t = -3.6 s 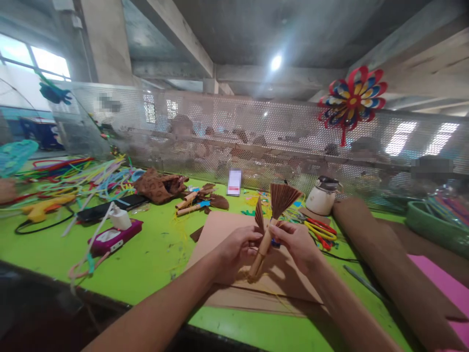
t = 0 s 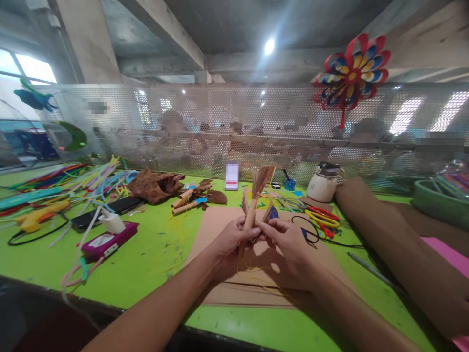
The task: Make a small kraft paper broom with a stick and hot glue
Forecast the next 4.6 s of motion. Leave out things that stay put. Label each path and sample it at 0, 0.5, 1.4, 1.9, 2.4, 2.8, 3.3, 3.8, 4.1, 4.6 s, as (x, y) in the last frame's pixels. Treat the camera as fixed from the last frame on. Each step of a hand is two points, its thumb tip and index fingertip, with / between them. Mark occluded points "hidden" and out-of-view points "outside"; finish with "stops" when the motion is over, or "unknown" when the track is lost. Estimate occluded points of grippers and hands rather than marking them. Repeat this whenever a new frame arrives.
small pleated brown paper fan: (268, 213) (268, 218) (276, 214) (279, 215) (272, 217) (275, 215) (277, 217) (274, 218) (262, 226) (262, 226)
left hand: (264, 232)/(265, 226) (261, 227)/(265, 224) (263, 230)/(256, 227) (264, 230)/(256, 227) (263, 231)/(256, 228) (265, 230)/(261, 228) (266, 230)/(260, 228) (266, 233)/(259, 230) (262, 237)/(254, 230) (260, 237)/(253, 232)
right hand: (261, 224)/(262, 234) (268, 221)/(268, 231) (264, 226)/(262, 226) (264, 227)/(264, 231) (266, 228)/(260, 223) (267, 226)/(266, 228) (265, 226)/(265, 229) (260, 228)/(265, 236) (258, 238)/(258, 243) (261, 236)/(258, 241)

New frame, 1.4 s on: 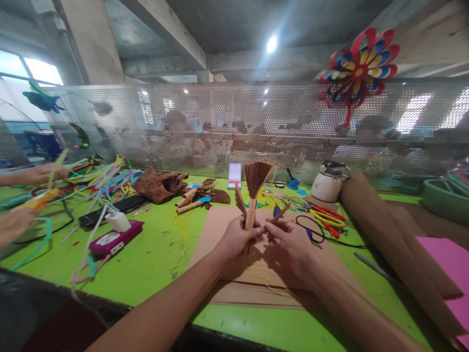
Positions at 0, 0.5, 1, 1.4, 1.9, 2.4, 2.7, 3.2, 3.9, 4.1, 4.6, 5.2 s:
small pleated brown paper fan: (281, 213) (283, 214) (276, 216) (279, 214) (281, 216) (278, 217) (266, 225) (265, 226) (262, 235) (260, 234) (279, 209) (278, 216)
left hand: (267, 229)/(260, 226) (269, 229)/(260, 226) (268, 230)/(260, 227) (269, 229)/(265, 228) (270, 229)/(264, 227) (270, 232)/(263, 229) (266, 237)/(258, 229) (265, 236)/(257, 231) (260, 239)/(253, 232) (261, 238)/(252, 232) (260, 230)/(259, 227) (266, 231)/(273, 234)
right hand: (268, 225)/(266, 225) (268, 226)/(268, 231) (270, 227)/(264, 222) (272, 225)/(271, 227) (269, 225)/(269, 228) (265, 227)/(270, 235) (262, 237)/(263, 242) (266, 235)/(263, 240) (264, 239)/(259, 244) (266, 240)/(259, 245) (270, 223)/(270, 226) (270, 231)/(269, 234)

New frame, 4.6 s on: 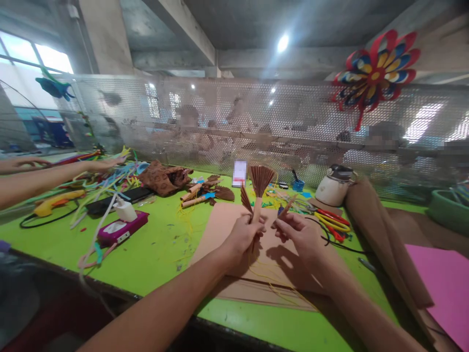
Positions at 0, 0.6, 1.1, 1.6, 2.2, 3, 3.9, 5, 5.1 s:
kraft paper broom with stick handle: (257, 206) (265, 212) (264, 209) (268, 209) (268, 210) (263, 204) (267, 201) (254, 193) (257, 193)
small pleated brown paper fan: (286, 208) (285, 216) (286, 212) (286, 211) (289, 210) (290, 209) (278, 214) (267, 209) (269, 211)
blue hot glue gun: (281, 213) (281, 213) (281, 213) (281, 213) (281, 213) (281, 213) (281, 213) (311, 207) (308, 208)
left hand: (266, 228)/(265, 225) (273, 230)/(280, 233) (276, 228)/(276, 231) (273, 228)/(275, 229) (270, 235)/(277, 226) (269, 222)/(265, 228) (271, 219)/(274, 221) (255, 207)/(261, 215) (256, 207)/(263, 216)
right hand: (277, 222)/(275, 225) (276, 230)/(275, 232) (283, 219)/(278, 216) (284, 216)/(277, 217) (287, 215)/(282, 218) (286, 215)/(283, 221) (290, 211)/(286, 223) (312, 217)/(295, 218) (310, 217)/(294, 221)

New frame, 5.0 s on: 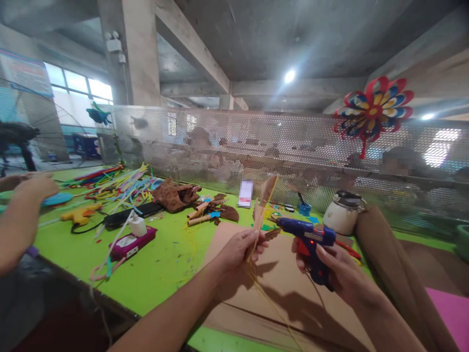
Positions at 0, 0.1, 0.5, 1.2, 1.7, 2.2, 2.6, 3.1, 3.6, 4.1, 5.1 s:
blue hot glue gun: (309, 239) (307, 239) (303, 239) stops
right hand: (315, 247)/(299, 247) (314, 247)/(298, 250) (309, 246)/(294, 250) (308, 245)/(298, 256) (308, 245)/(298, 254) (309, 244)/(300, 253) (309, 245)/(301, 256) (307, 245)/(299, 257) (308, 245)/(300, 255) (307, 246)/(299, 258) (306, 246)/(300, 259)

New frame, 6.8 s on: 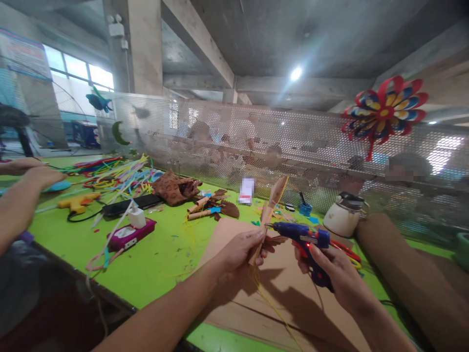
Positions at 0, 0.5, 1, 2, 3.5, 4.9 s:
kraft paper broom with stick handle: (266, 218) (263, 217) (256, 214) (275, 224) (283, 232) (280, 231)
small pleated brown paper fan: (276, 241) (274, 237) (268, 229) (308, 236) (303, 243) (298, 243)
blue hot glue gun: (306, 241) (307, 243) (290, 241) (280, 244) stops
left hand: (265, 231)/(274, 243) (261, 230)/(270, 238) (257, 226)/(262, 233) (275, 240)/(280, 250) (284, 250)/(278, 262) (271, 246)/(269, 254)
right hand: (309, 249)/(300, 258) (309, 252)/(300, 256) (296, 249)/(293, 240) (301, 241)/(299, 242) (289, 246)/(288, 245) (285, 244)/(283, 244)

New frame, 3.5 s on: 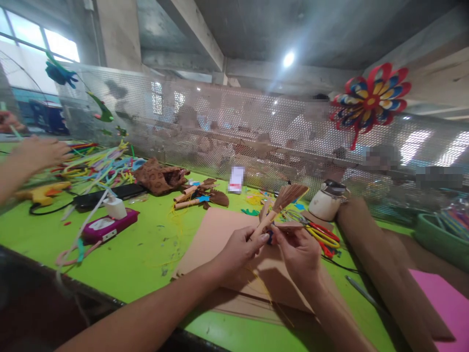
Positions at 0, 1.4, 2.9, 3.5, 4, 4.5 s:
kraft paper broom with stick handle: (270, 218) (268, 218) (266, 214) (257, 206) (254, 201) (248, 202)
small pleated brown paper fan: (289, 228) (285, 228) (282, 224) (272, 214) (269, 203) (262, 200)
left hand: (270, 236)/(264, 247) (258, 233)/(256, 240) (256, 230)/(254, 238) (250, 226)/(250, 230) (249, 220)/(250, 230) (251, 220)/(249, 224)
right hand: (276, 231)/(275, 231) (272, 229)/(270, 230) (268, 229)/(269, 229) (269, 230)/(262, 229) unknown

